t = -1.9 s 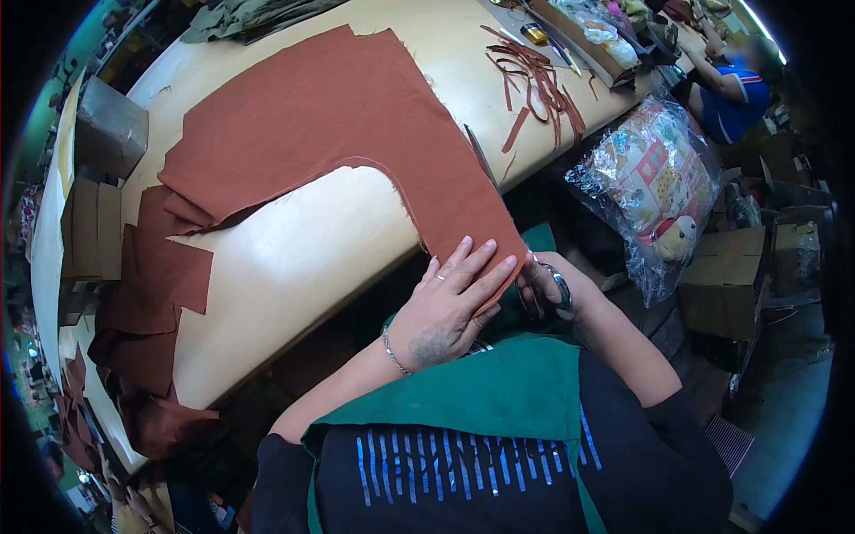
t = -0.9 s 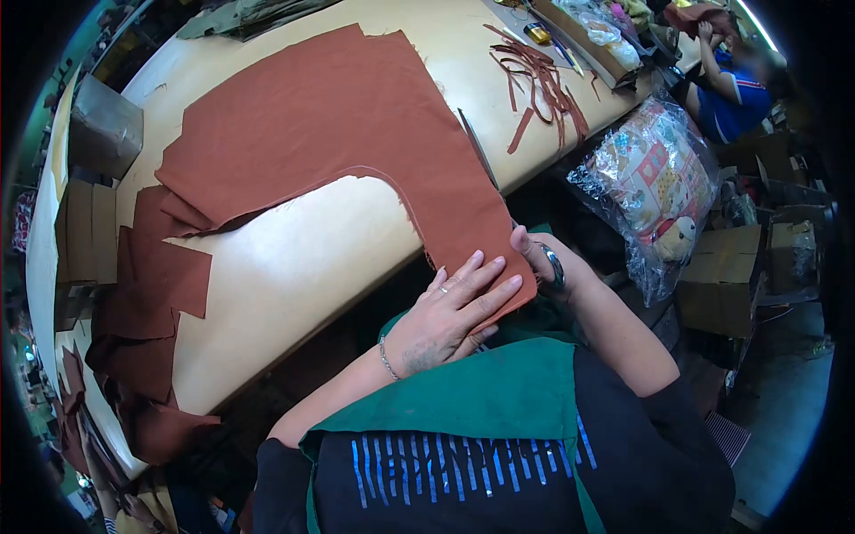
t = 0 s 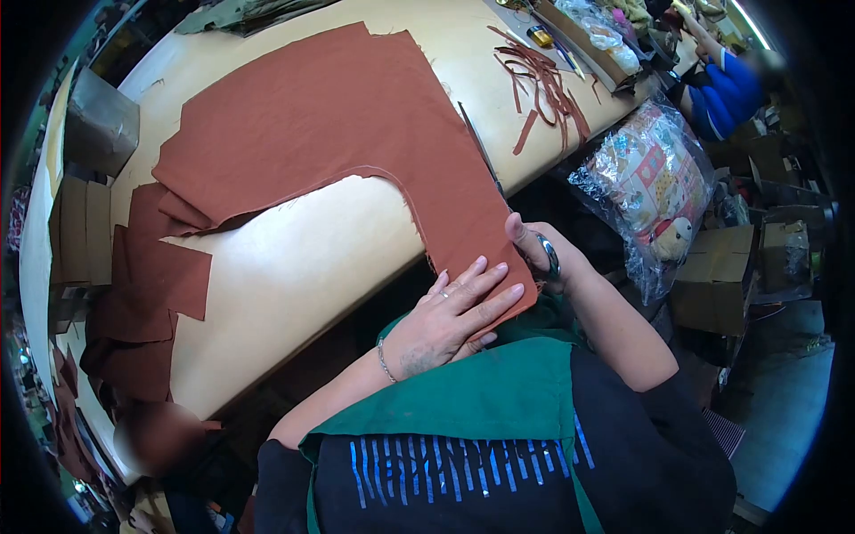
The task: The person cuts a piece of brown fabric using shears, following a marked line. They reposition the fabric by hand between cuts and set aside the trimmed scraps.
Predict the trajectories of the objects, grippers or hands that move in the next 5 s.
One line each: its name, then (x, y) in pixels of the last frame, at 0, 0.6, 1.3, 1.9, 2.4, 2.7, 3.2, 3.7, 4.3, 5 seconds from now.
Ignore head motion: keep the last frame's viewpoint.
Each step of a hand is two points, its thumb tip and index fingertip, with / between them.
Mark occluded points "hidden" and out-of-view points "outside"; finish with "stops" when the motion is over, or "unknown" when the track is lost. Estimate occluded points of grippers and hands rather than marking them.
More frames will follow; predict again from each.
large brown fabric piece: (345, 124) (345, 126) (312, 104) (363, 90) (370, 83) (365, 87) (357, 87) (360, 85) (364, 83) (316, 87)
metal shears: (509, 208) (508, 213) (534, 191) (531, 180) (511, 167) (513, 163) (508, 162) (508, 163) (558, 159) (553, 175)
left hand: (492, 340)/(517, 291) (483, 343)/(515, 294) (437, 118)/(424, 86) (468, 221)/(477, 166) (465, 203)/(481, 159) (465, 200)/(481, 157) (465, 192)/(485, 157) unknown
right hand: (514, 214)/(515, 260) (505, 227)/(515, 269) (532, 236)/(543, 254) (544, 214)/(555, 246) (523, 189)/(530, 228) (522, 186)/(534, 226) (512, 183)/(530, 222) (509, 185)/(532, 225) (581, 158)/(545, 196) (569, 212)/(562, 233)

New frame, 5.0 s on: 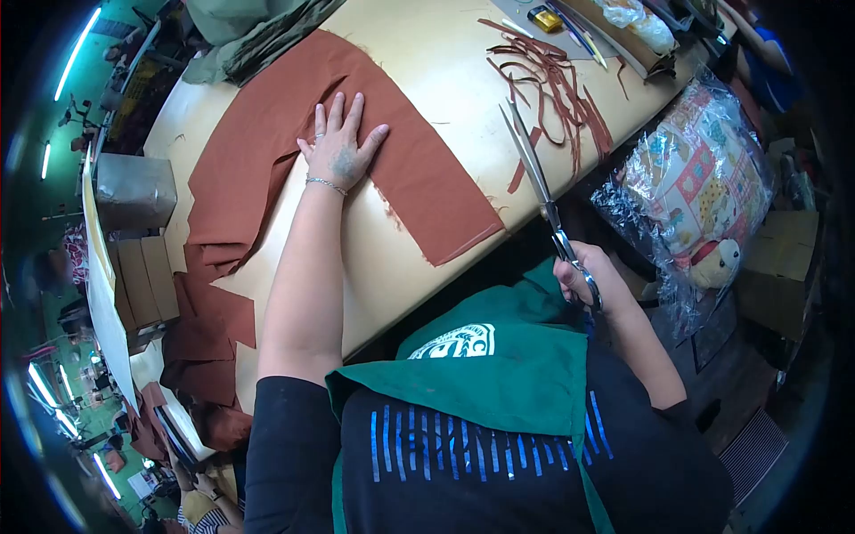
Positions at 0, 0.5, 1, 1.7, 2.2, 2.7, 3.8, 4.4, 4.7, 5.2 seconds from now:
large brown fabric piece: (287, 170) (274, 167) (283, 158) (297, 224) (298, 223) hidden (297, 226) (295, 228) stops
metal shears: (552, 216) (552, 221) (555, 215) (563, 264) (534, 227) (534, 222) (531, 215) (520, 201) (511, 187) (504, 176)
right hand: (557, 273)/(565, 278) (552, 280)/(566, 283) (554, 283)/(571, 282) (580, 319)/(583, 326) (542, 269)/(553, 290) (546, 266)/(554, 288) (537, 257)/(560, 277) (524, 239)/(555, 261) (512, 221)/(551, 247) (506, 207)/(543, 236)

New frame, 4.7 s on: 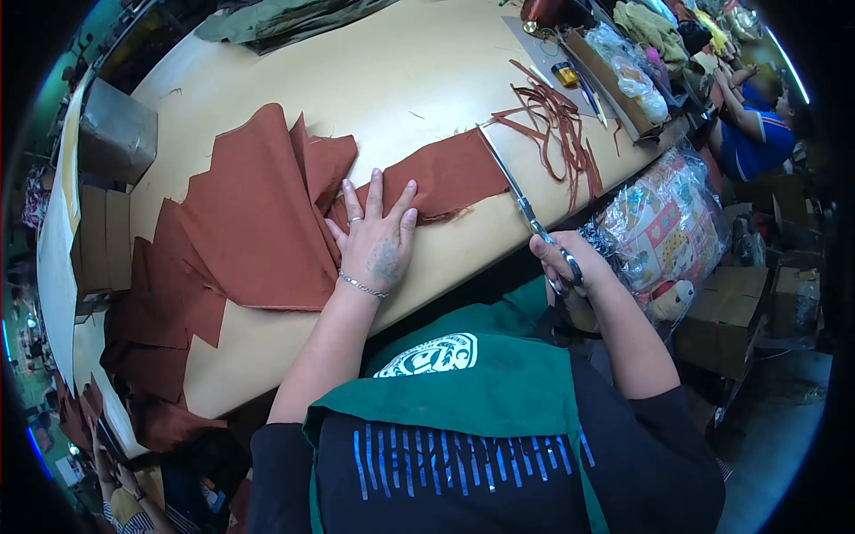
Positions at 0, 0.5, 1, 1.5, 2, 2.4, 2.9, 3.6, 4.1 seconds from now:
large brown fabric piece: (302, 211) (300, 214) (297, 216) (316, 202) (314, 132) (361, 143) (397, 169) (361, 192) (365, 196)
metal shears: (526, 211) (521, 201) (572, 212) (518, 160) (534, 133) (528, 132) (536, 131) (554, 305) (537, 273)
right hand: (528, 239)/(549, 269) (522, 227)/(542, 259) (557, 239)/(542, 248) (517, 203)/(536, 201) (526, 172)/(545, 173) (522, 176)/(544, 176) (528, 172)/(551, 177) (562, 351)/(569, 346) (549, 316)/(553, 325)

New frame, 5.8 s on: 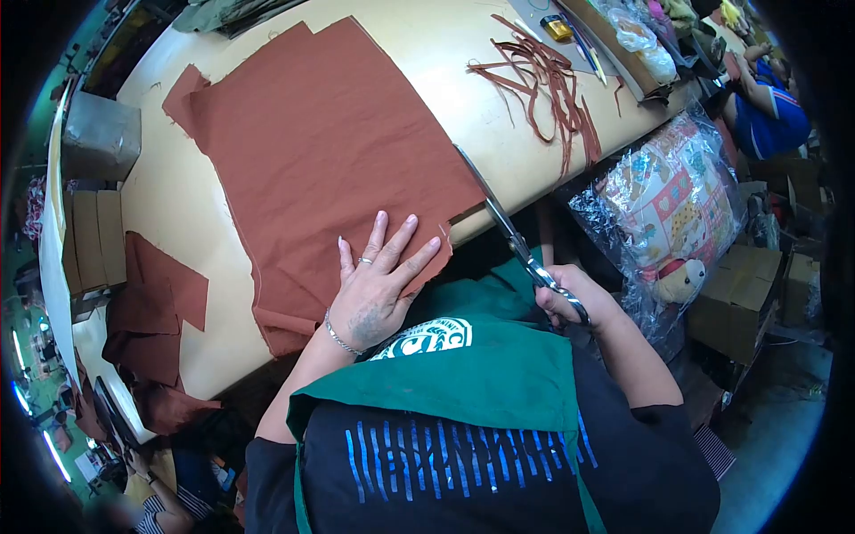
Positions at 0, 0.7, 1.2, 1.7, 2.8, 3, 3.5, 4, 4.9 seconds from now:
large brown fabric piece: hidden hidden (327, 178) hidden (333, 184) (333, 185) (335, 188) (336, 188) (335, 195)
metal shears: (518, 246) (520, 256) (515, 241) (514, 244) (510, 235) (510, 237) (504, 224) (508, 233) (500, 220)
right hand: (534, 298)/(544, 304) (524, 306)/(544, 316) (530, 293)/(539, 302) (521, 295)/(539, 307) (515, 284)/(531, 298) (514, 284)/(533, 300) (515, 261)/(524, 285) (514, 278)/(528, 294) (507, 258)/(524, 282)

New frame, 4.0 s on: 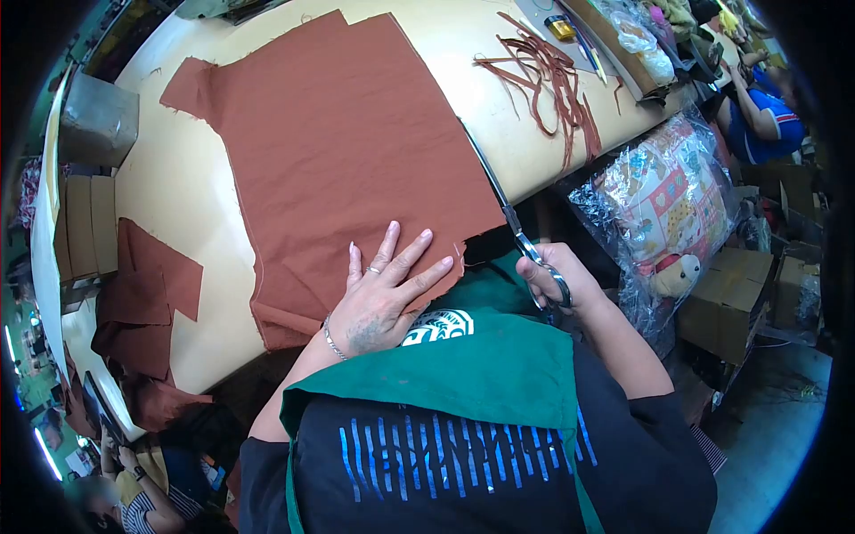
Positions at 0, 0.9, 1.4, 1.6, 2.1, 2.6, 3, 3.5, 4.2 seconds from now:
large brown fabric piece: (342, 171) (340, 178) (339, 174) (329, 156) (358, 148) (365, 148) (367, 149) (368, 152) hidden
metal shears: (513, 220) (505, 208) (511, 207) (544, 201) (555, 259) (548, 248) (548, 257) (543, 237) (544, 238)
left hand: (416, 302)/(448, 264) (421, 315)/(449, 275) (420, 314)/(448, 270) (426, 258)/(452, 210) (442, 268)/(471, 227) (441, 272)/(469, 232) (439, 273)/(470, 233) (446, 283)/(473, 241) unknown
right hand: (521, 263)/(532, 282) (514, 244)/(527, 270) (529, 245)/(526, 271) (549, 250)/(551, 262) (574, 308)/(572, 316) (567, 295)/(569, 306) (556, 303)/(566, 313) (560, 283)/(561, 297) (563, 288)/(567, 298)

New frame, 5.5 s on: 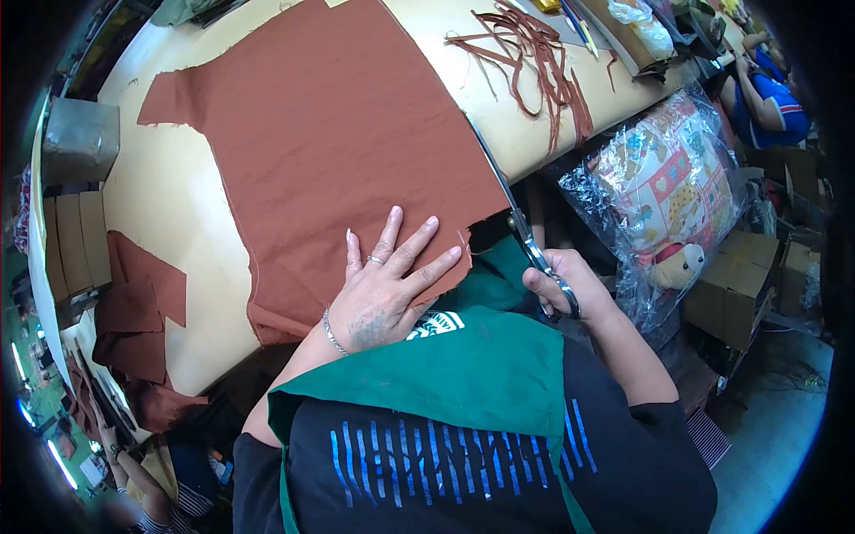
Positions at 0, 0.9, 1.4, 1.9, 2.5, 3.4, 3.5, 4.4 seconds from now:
metal shears: (520, 224) (517, 214) (519, 223) (515, 206) (516, 210) (509, 196) (507, 195) (494, 170)
left hand: (425, 301)/(456, 255) (431, 322)/(460, 275) (433, 327)/(459, 276) unknown
right hand: (524, 275)/(539, 290) (527, 258)/(532, 277) (517, 267)/(530, 286) (526, 245)/(535, 269) (526, 259)/(540, 276) (512, 223)/(517, 250) (516, 228)/(518, 255) (500, 192)/(509, 231)

